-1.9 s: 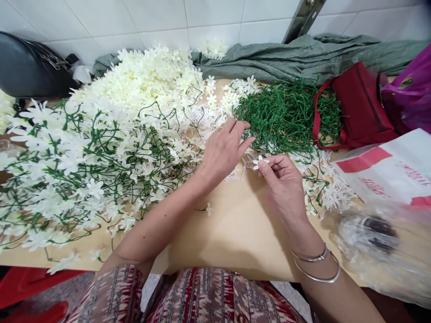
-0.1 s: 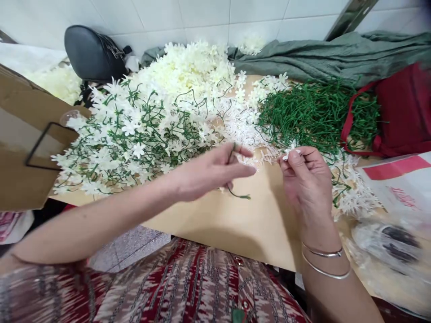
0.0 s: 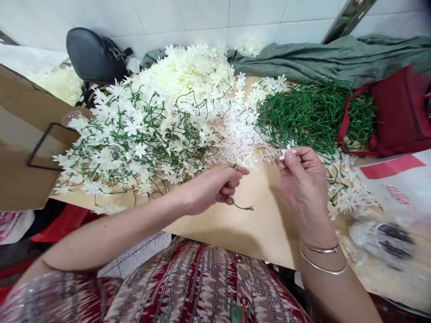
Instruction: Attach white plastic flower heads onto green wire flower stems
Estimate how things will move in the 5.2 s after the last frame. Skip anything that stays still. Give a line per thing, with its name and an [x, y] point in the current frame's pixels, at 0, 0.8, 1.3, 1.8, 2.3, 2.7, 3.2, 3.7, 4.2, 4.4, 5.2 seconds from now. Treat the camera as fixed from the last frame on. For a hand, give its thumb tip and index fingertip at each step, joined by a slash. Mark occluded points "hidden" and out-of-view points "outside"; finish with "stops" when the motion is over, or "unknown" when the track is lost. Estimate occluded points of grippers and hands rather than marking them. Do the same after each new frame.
green wire stem: [239, 206] [223, 190] [233, 181] [228, 185] [228, 183] [230, 183] [232, 188] [229, 186] [229, 185] [229, 184] [232, 189]
white plastic flower head: [286, 153] [256, 165] [249, 167] [247, 167] [242, 165] [242, 165] [248, 165] [245, 167] [240, 166] [240, 164] [247, 163]
left hand: [239, 139]/[238, 151] [245, 167]/[249, 177] [242, 163]/[242, 168] [244, 164]/[240, 172] [243, 164]/[237, 172] [245, 164]/[238, 172] [242, 165]/[244, 169] [244, 167]/[239, 178] [242, 166]/[236, 177] [241, 165]/[236, 177] [245, 164]/[242, 177]
right hand: [284, 152]/[288, 155] [255, 164]/[256, 163] [246, 166]/[251, 167] [244, 164]/[250, 168] [242, 165]/[247, 168] [241, 163]/[246, 168] [246, 164]/[250, 167] [243, 166]/[249, 171] [239, 166]/[246, 170] [238, 164]/[245, 170] [244, 164]/[248, 165]

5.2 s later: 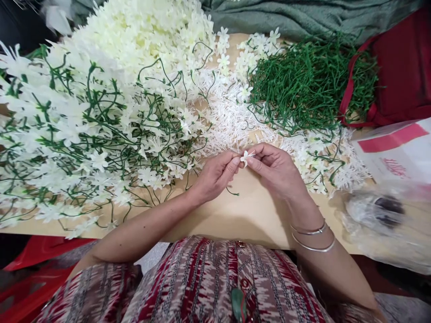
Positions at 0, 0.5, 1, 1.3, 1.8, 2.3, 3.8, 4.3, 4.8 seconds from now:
green wire stem: [231, 192] [231, 188] [247, 190] [246, 205] [239, 200] [239, 200] [239, 200] [239, 200] [251, 213]
white plastic flower head: [245, 158] [246, 158] [260, 174] [262, 188] [267, 183] stops
white plastic flower head: hidden hidden hidden hidden hidden [241, 162] [239, 159] [244, 156] [290, 135]
white plastic stamen: hidden hidden hidden hidden [262, 157] [258, 157] [242, 159] [249, 156] [295, 138]
left hand: [243, 160]/[239, 172] [244, 161]/[236, 174] [248, 175]/[253, 174] [252, 188]/[252, 186] [246, 173]/[256, 159] [239, 161]/[236, 164] [241, 159]/[241, 159] [241, 162]/[241, 160] [256, 220]/[261, 208]
right hand: [241, 159]/[245, 159] [242, 158]/[246, 161] [288, 150]/[289, 148] [300, 166]/[300, 164] [265, 160]/[262, 164] [259, 151]/[263, 154] [242, 159]/[246, 167] [243, 156]/[246, 154] [284, 138]/[289, 142]

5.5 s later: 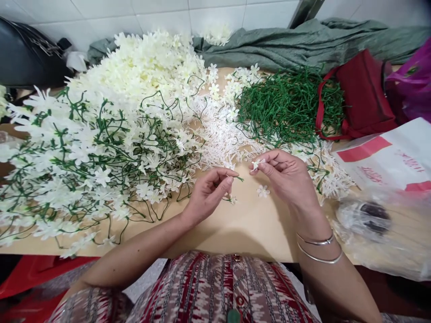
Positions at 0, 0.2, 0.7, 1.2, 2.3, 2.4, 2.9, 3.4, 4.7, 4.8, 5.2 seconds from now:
green wire stem: [230, 179] [230, 177] [227, 194] [225, 203] [227, 203] [227, 204] [226, 203] [226, 203] hidden hidden hidden
white plastic flower head: [256, 166] [252, 175] [243, 178] [240, 176] [237, 174] [237, 174] [239, 179] [236, 178] hidden hidden hidden
white plastic flower head: hidden hidden hidden hidden hidden hidden hidden hidden [245, 199] [236, 207] [219, 222]
left hand: [234, 180]/[238, 179] [233, 176]/[232, 177] [237, 179]/[234, 181] [236, 179]/[232, 183] [234, 177]/[232, 181] [234, 177]/[233, 181] [235, 178]/[235, 183] [234, 178]/[233, 183] [228, 209]/[237, 202] [230, 211]/[237, 206] [217, 222]/[219, 220]
right hand: [255, 163]/[256, 164] [248, 172]/[250, 173] [240, 178]/[244, 179] [236, 177]/[241, 181] [233, 174]/[237, 175] [237, 174]/[236, 170] [236, 179]/[241, 181] [233, 178]/[240, 181] [249, 198]/[250, 201] [238, 206]/[242, 208] [235, 182]/[228, 183]

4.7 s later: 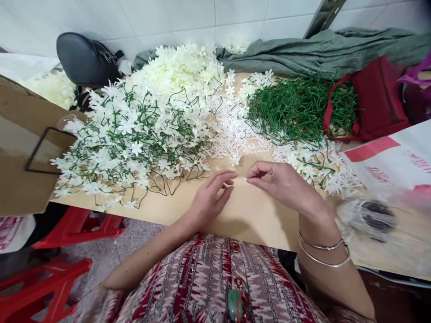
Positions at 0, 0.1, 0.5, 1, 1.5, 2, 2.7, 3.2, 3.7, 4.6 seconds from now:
white plastic flower head: [245, 180] [235, 185] [220, 197] [233, 188] [248, 173] [241, 157] [247, 158] [248, 153] stops
white plastic stamen: hidden hidden hidden [263, 158] [266, 153] [262, 153] [251, 157] hidden hidden hidden
left hand: [229, 186]/[237, 179] [231, 189]/[236, 184] [218, 197]/[220, 196] [231, 188]/[230, 190] [250, 173]/[249, 175] [243, 153]/[241, 155] [247, 160]/[249, 156] stops
right hand: [248, 179]/[250, 183] [237, 184]/[241, 186] [238, 167]/[232, 168] [265, 157]/[261, 158] [268, 149]/[268, 146] [265, 153]/[264, 156] [246, 161]/[255, 155] [247, 157]/[253, 149] [246, 157]/[251, 150] [251, 153]/[254, 154]

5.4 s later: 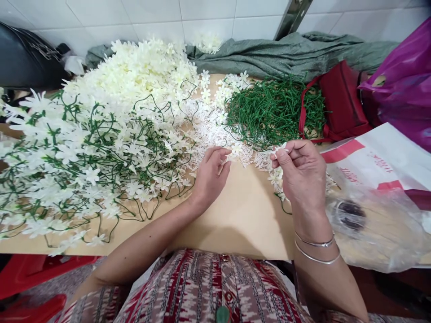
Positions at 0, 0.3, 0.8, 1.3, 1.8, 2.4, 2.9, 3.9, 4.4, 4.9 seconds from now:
white plastic flower head: [279, 151] [278, 150] [305, 143] [301, 143] [289, 146] [258, 167] [255, 175] [253, 171] [248, 172] [242, 173]
green wire stem: hidden hidden hidden hidden [244, 129] [241, 160] [239, 189] [237, 187] [239, 191] [237, 190]
left hand: [229, 163]/[234, 156] [230, 159]/[233, 158] [244, 155]/[249, 149] [257, 138]/[261, 138] [251, 124]/[250, 120] [232, 158]/[241, 144] [249, 169]/[253, 167] [245, 169]/[244, 173] [248, 173]/[242, 180] [243, 174]/[240, 180]
right hand: [275, 149]/[283, 152] [274, 149]/[279, 152] [302, 141]/[307, 146] [296, 140]/[299, 146] [287, 144]/[290, 148] [255, 168]/[258, 167] [257, 176]/[257, 174] [251, 170]/[253, 171] [245, 174]/[250, 175] [241, 173]/[247, 176]

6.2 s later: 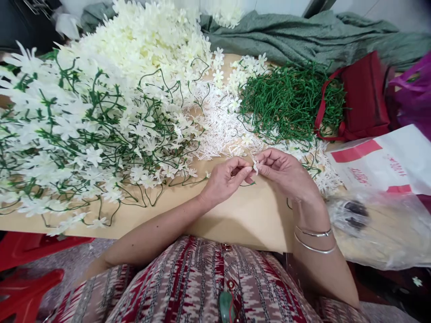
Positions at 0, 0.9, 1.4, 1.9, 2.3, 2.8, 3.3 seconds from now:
white plastic flower head: [255, 166] [257, 187] [257, 187] [257, 187] [257, 187] [253, 183] [232, 219]
green wire stem: [246, 184] [232, 190] [232, 190] [232, 190] [232, 190] [243, 183] [229, 199]
white plastic flower head: hidden [249, 143] [248, 148] [254, 151] [258, 154] [285, 144] [283, 145]
white plastic stamen: hidden [265, 147] [263, 154] [260, 156] [265, 157] [292, 148] [290, 148]
left hand: [253, 169]/[251, 173] [246, 146]/[245, 147] [248, 148]/[246, 150] [253, 155]/[254, 149] [259, 161]/[256, 152] [240, 201]/[238, 202] [244, 175]/[248, 180]
right hand: [252, 167]/[256, 162] [267, 147]/[266, 145] [258, 155]/[262, 155] [257, 154]/[255, 156] [258, 155]/[261, 154] [283, 144]/[291, 149] [277, 148]/[287, 147]

